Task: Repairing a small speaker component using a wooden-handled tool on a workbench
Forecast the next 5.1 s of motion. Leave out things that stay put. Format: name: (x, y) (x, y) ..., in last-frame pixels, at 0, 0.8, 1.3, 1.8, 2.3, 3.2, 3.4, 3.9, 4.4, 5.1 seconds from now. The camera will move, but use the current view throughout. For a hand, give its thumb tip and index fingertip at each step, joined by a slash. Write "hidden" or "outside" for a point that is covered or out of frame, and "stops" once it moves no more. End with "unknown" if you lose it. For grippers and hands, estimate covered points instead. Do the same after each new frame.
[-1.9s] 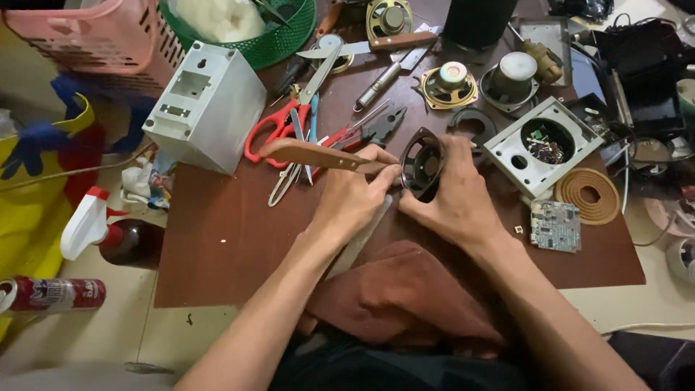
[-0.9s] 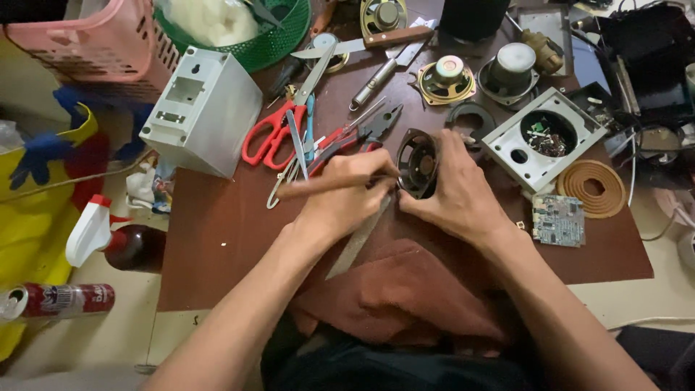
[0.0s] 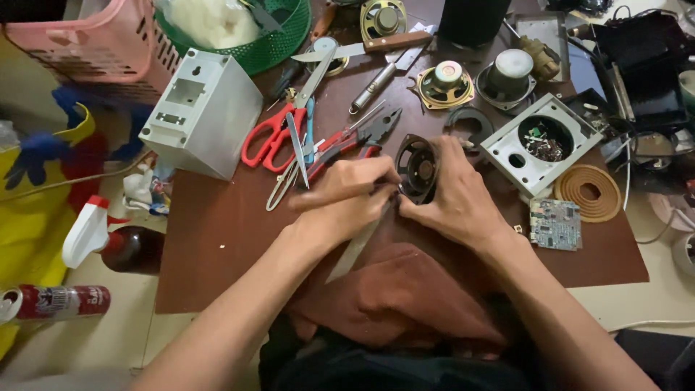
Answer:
knife with long wooden handle: (353, 191) (347, 167) (348, 160) (362, 192) (357, 188) (358, 200) (362, 199) (384, 249) (389, 259) (338, 266)
left hand: (395, 187)/(398, 183) (390, 186)/(395, 183) (388, 186)/(392, 181) (390, 183)/(395, 182) (394, 179)/(393, 179) (388, 182)/(393, 179) (387, 178)/(392, 175) (401, 215)/(406, 194) (383, 198)/(367, 183) (380, 195)/(392, 214)
right hand: (393, 195)/(423, 149) (395, 198)/(428, 149) (395, 200)/(426, 151) (395, 200)/(423, 151) (394, 198)/(423, 149) (393, 193)/(422, 145) (391, 193)/(420, 144) (403, 207)/(421, 147) (391, 197)/(424, 148) (383, 211)/(420, 150)

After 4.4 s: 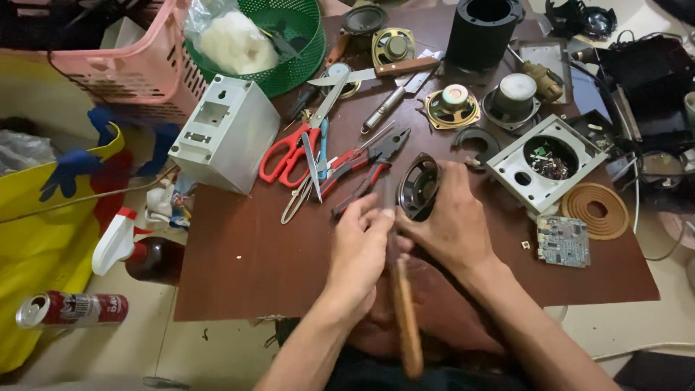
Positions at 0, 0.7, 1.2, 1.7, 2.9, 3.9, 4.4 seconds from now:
small black speaker frame: (419, 186) (416, 193) (414, 200) (415, 199) (415, 206) (417, 203) (420, 199)
knife with long wooden handle: (399, 272) (349, 277) (354, 267) (332, 268) (302, 268) (306, 239) (313, 236)
left hand: (393, 213)/(377, 198) (390, 210)/(401, 228) (388, 221)/(392, 243) (386, 210)/(385, 232) (395, 197)/(373, 209) (390, 201)/(375, 204) (408, 192)/(388, 207)
right hand: (401, 212)/(432, 166) (392, 225)/(428, 167) (391, 230)/(426, 160) (391, 225)/(429, 157) (391, 229)/(421, 168) (392, 226)/(422, 166) (399, 222)/(422, 161)

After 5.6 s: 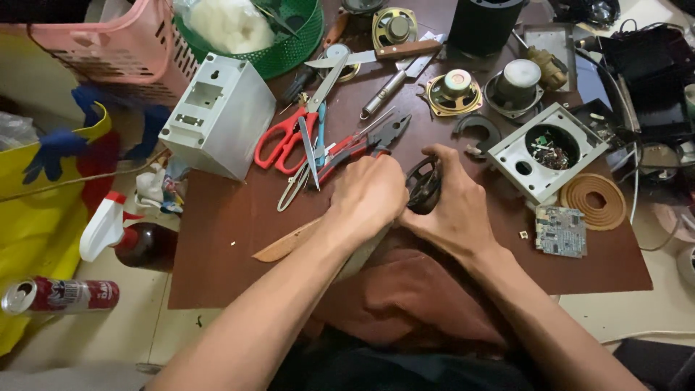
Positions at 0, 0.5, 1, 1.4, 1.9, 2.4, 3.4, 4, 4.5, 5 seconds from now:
small black speaker frame: (422, 186) (421, 186) (423, 183) (423, 182) (424, 181) (423, 179) (427, 173) (429, 172) (430, 172) (426, 164)
knife with long wooden handle: (311, 229) (311, 213) (308, 214) (306, 221) (306, 223) (296, 239) (302, 228) (305, 220) (324, 211) (357, 235)
left hand: (401, 219)/(386, 195) (394, 212)/(381, 188) (396, 206)/(383, 193) (396, 182)/(384, 185) (400, 174)/(385, 184) (405, 180)/(383, 190) (407, 170)/(390, 179) (409, 165)/(397, 178) (398, 180)/(382, 192) (410, 178)/(398, 212)
right hand: (401, 208)/(426, 154) (393, 212)/(425, 151) (399, 209)/(425, 147) (399, 206)/(423, 149) (399, 206)/(423, 149) (400, 205)/(423, 142) (404, 201)/(423, 142) (404, 198)/(424, 140) (407, 193)/(435, 112) (436, 150)/(434, 126)

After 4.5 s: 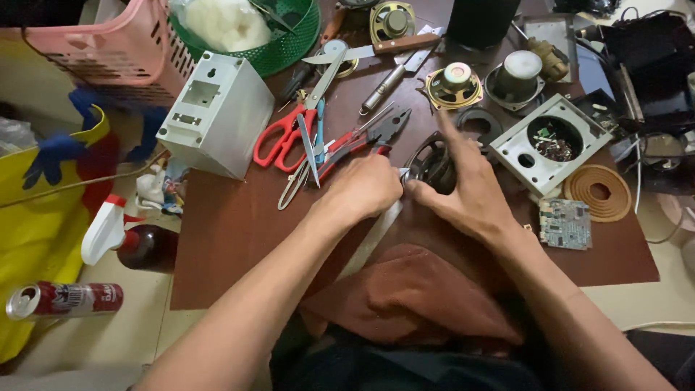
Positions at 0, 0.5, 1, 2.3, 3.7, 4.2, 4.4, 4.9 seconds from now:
small black speaker frame: (430, 164) (426, 156) (428, 150) (424, 150) (424, 157) (426, 154) stops
knife with long wooden handle: (324, 206) (357, 230) (365, 209) (353, 215) (320, 145) (336, 130) (340, 129) (320, 147)
left hand: (398, 173)/(381, 186) (410, 171)/(398, 205) (409, 162)/(400, 180) (407, 171)/(397, 194) (392, 174)/(392, 175) (399, 165)/(400, 171) (402, 165)/(404, 173) (396, 168)/(399, 172)
right hand: (407, 186)/(434, 103) (436, 142)/(433, 117) (437, 136)/(431, 119) (432, 128)/(419, 122) (419, 132)/(397, 130) (413, 122)/(390, 129) (408, 117)/(397, 133) (430, 123)/(427, 125)

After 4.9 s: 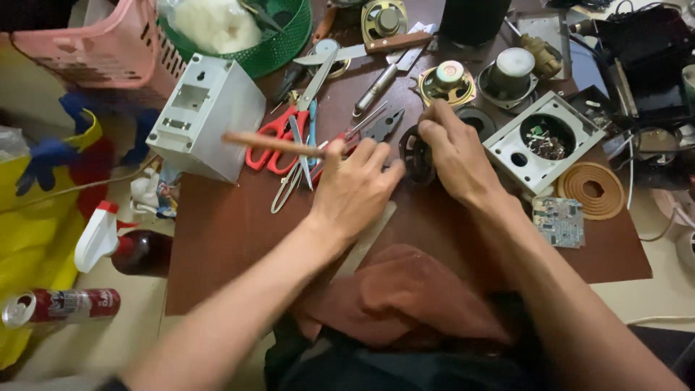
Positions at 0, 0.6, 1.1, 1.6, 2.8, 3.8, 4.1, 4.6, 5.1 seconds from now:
small black speaker frame: (419, 154) (419, 159) (427, 168) (423, 168) (422, 168) (419, 167) stops
knife with long wooden handle: (313, 151) (306, 154) (329, 150) (320, 158) (361, 151) stops
left hand: (389, 171)/(392, 175) (380, 170)/(385, 176) (391, 180)/(399, 176) (386, 182)/(387, 186) (414, 177)/(393, 167) (404, 179)/(410, 175) stops
right hand: (421, 126)/(419, 127) (434, 149)/(414, 129) (453, 148)/(426, 131) (446, 149)/(421, 137) (442, 154)/(422, 138) (439, 151)/(421, 139) (440, 151)/(422, 139) (437, 152)/(422, 140) (436, 155)/(423, 144)

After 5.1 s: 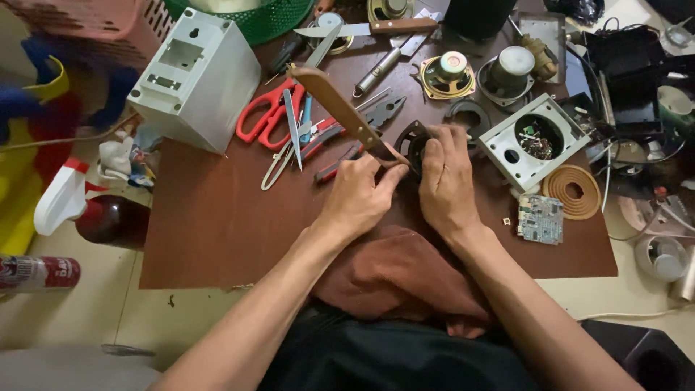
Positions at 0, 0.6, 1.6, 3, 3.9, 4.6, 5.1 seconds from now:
knife with long wooden handle: (363, 133) (364, 138) (352, 122) (350, 133) (344, 123) (347, 126) (347, 129)
left hand: (404, 163)/(409, 161) (397, 161)/(399, 161) (386, 158)/(387, 156) (389, 164)/(392, 162) (382, 159)/(386, 154) (385, 163)/(390, 161) (388, 164)/(391, 160)
right hand: (435, 142)/(421, 131) (401, 199)/(417, 131) (388, 189)/(415, 123) stops

